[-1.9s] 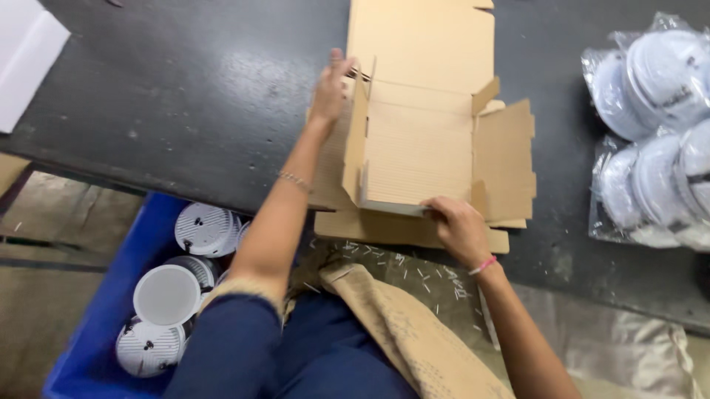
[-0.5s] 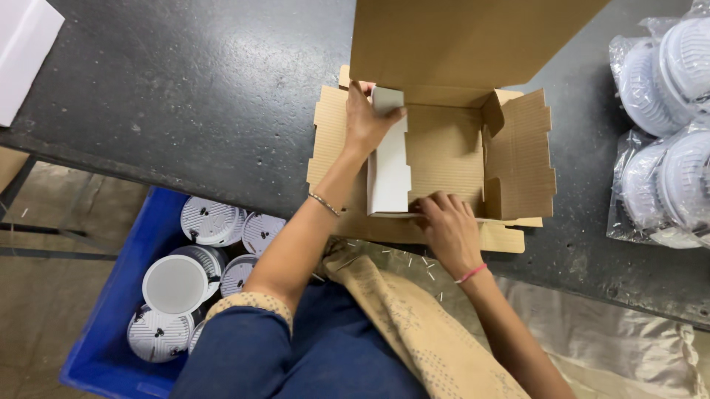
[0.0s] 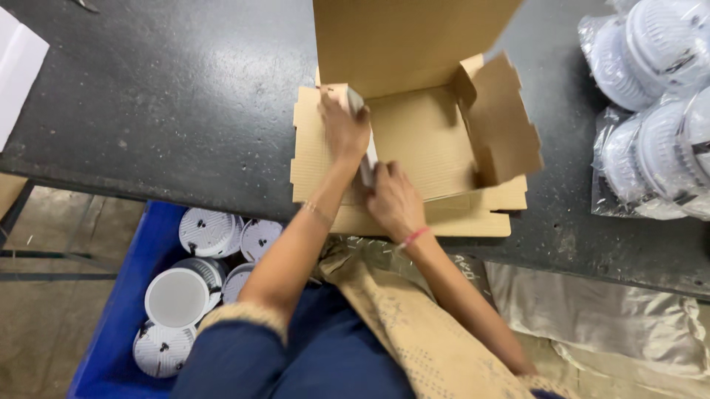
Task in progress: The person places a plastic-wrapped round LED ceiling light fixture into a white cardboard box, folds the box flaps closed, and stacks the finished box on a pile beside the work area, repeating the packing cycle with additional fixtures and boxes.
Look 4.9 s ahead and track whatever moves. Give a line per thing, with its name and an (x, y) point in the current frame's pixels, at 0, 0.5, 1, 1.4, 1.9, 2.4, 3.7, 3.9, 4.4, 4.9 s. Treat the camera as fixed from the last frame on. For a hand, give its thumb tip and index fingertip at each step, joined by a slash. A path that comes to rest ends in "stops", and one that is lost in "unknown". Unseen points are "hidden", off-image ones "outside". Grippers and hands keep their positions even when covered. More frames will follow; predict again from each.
white cardboard box with brown interior: (419, 135) (439, 117) (425, 127) (397, 90) (420, 93) (421, 90) (416, 86) (414, 87) (405, 94) (401, 121)
plastic-wrapped round LED light fixture: (700, 139) (700, 139) (700, 139) (700, 139) (700, 139) (700, 139) (700, 139) (700, 139) (700, 139) outside
left hand: (364, 110)/(326, 90) (424, 175)/(409, 157) (362, 118)/(372, 99) (378, 161)/(386, 165) (412, 181)/(394, 128) (402, 170)/(394, 150) (415, 137)/(406, 129) (414, 150)/(399, 143) (428, 155)/(406, 150) (412, 191)/(419, 167)
right hand: (374, 191)/(382, 169) (432, 185)/(441, 175) (406, 190)/(406, 165) (488, 161)/(481, 144) (490, 179)/(477, 137) (479, 160)/(453, 138) (454, 135)/(442, 123) (430, 152)/(439, 141) (429, 155)/(441, 138) (639, 131)/(696, 109)

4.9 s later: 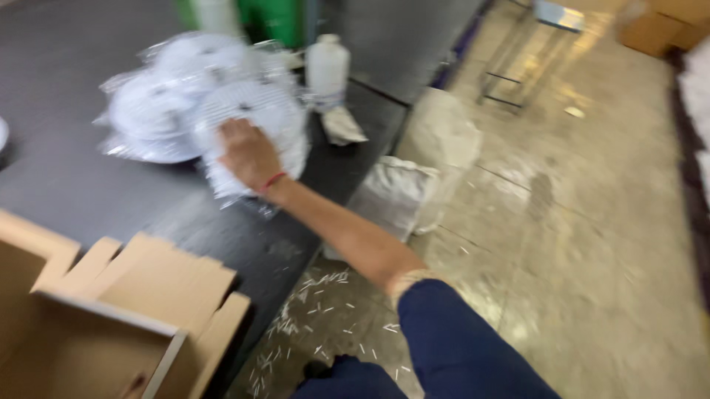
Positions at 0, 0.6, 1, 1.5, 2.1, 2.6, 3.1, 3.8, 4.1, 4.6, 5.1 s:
white cardboard box with brown interior: (78, 349) (74, 389) (76, 366) (76, 366) (61, 373) (105, 346) (17, 359) outside outside outside outside
plastic-wrapped round LED light fixture: (251, 120) (184, 174) outside (59, 382) (59, 382) hidden hidden hidden hidden hidden hidden
left hand: (176, 360)/(156, 339) (145, 398)/(145, 370) outside outside outside outside outside outside outside outside outside
right hand: (221, 158)/(219, 124) (168, 211)/(158, 174) (100, 376)/(34, 371) (80, 240)/(60, 229) (70, 244)/(35, 230) (214, 331)/(153, 311) (117, 268)/(87, 233) outside outside outside outside

